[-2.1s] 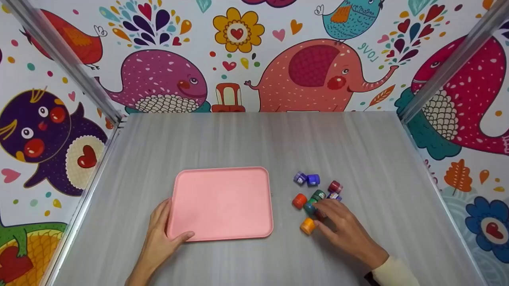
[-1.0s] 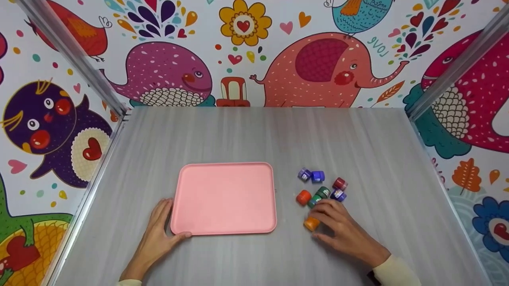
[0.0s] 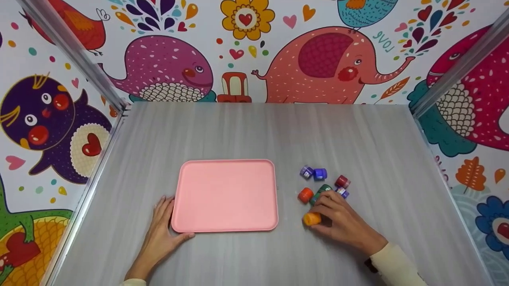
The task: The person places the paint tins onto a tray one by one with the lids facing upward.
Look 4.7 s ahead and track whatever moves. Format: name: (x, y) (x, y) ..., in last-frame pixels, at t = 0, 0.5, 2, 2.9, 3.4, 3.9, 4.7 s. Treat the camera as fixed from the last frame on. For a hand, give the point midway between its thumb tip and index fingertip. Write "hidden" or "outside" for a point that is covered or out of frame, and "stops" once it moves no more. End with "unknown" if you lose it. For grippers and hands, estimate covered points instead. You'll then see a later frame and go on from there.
yellow paint tin: (313, 218) (300, 209) (258, 183) (256, 175) stops
right hand: (309, 225) (298, 214) (256, 190) (253, 180) (253, 176) (253, 176) (266, 186)

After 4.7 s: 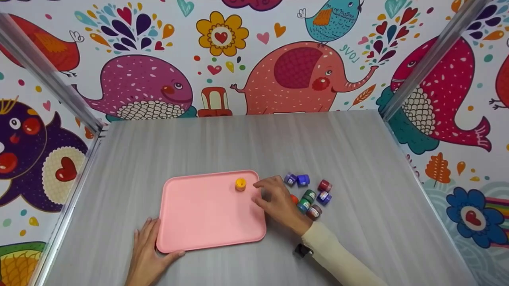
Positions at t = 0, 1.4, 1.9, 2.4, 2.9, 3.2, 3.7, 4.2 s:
orange-red paint tin: (293, 199) (291, 203) (290, 203) (286, 201) (273, 197) (262, 196) (245, 196) (242, 197)
right hand: (252, 196) (289, 211) (288, 209) (284, 206) (270, 205) (259, 203) (243, 201) (240, 200)

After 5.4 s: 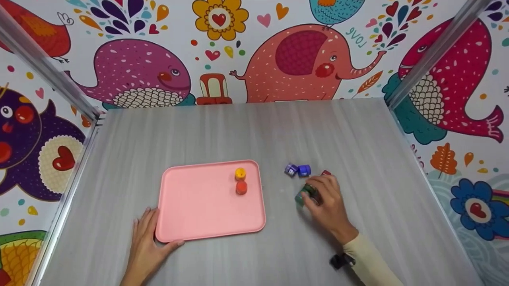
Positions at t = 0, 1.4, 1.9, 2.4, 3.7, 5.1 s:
brown paint tin: hidden (315, 201) (313, 201) (312, 204) (267, 183) (221, 171)
right hand: (304, 191) (315, 207) (312, 207) (310, 210) (264, 191) (219, 176)

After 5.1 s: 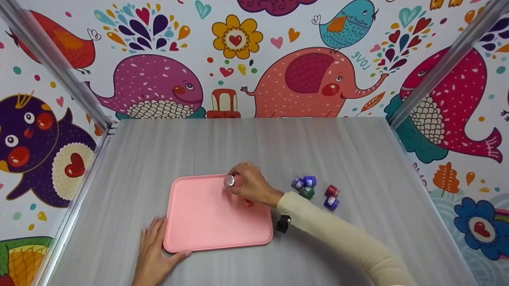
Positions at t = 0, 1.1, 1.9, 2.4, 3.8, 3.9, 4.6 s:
bright green paint tin: hidden hidden hidden hidden (299, 212) (293, 212) (269, 210)
right hand: (228, 187) (230, 190) (277, 195) (294, 209) (297, 219) (292, 219) (267, 217)

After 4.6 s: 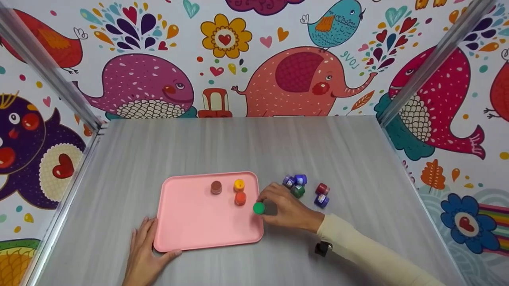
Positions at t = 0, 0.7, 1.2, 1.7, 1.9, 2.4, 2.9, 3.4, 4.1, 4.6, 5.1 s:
bright green paint tin: (259, 208) (236, 206) (221, 197) stops
right hand: (257, 215) (236, 211) (221, 203) (216, 202) (214, 203) (219, 204) (243, 202) (274, 197) (297, 195) stops

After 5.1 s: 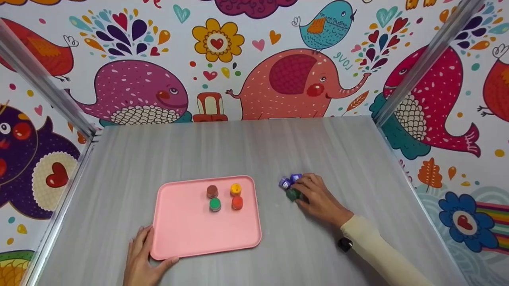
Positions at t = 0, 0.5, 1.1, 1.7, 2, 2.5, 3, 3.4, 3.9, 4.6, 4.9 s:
dark green paint tin: (293, 194) (288, 195) (270, 203) (249, 213) (243, 215) (239, 217) stops
right hand: (293, 198) (287, 201) (267, 210) (247, 220) (242, 221) (237, 223) (237, 222) (249, 218) (270, 212) (286, 204) (295, 201)

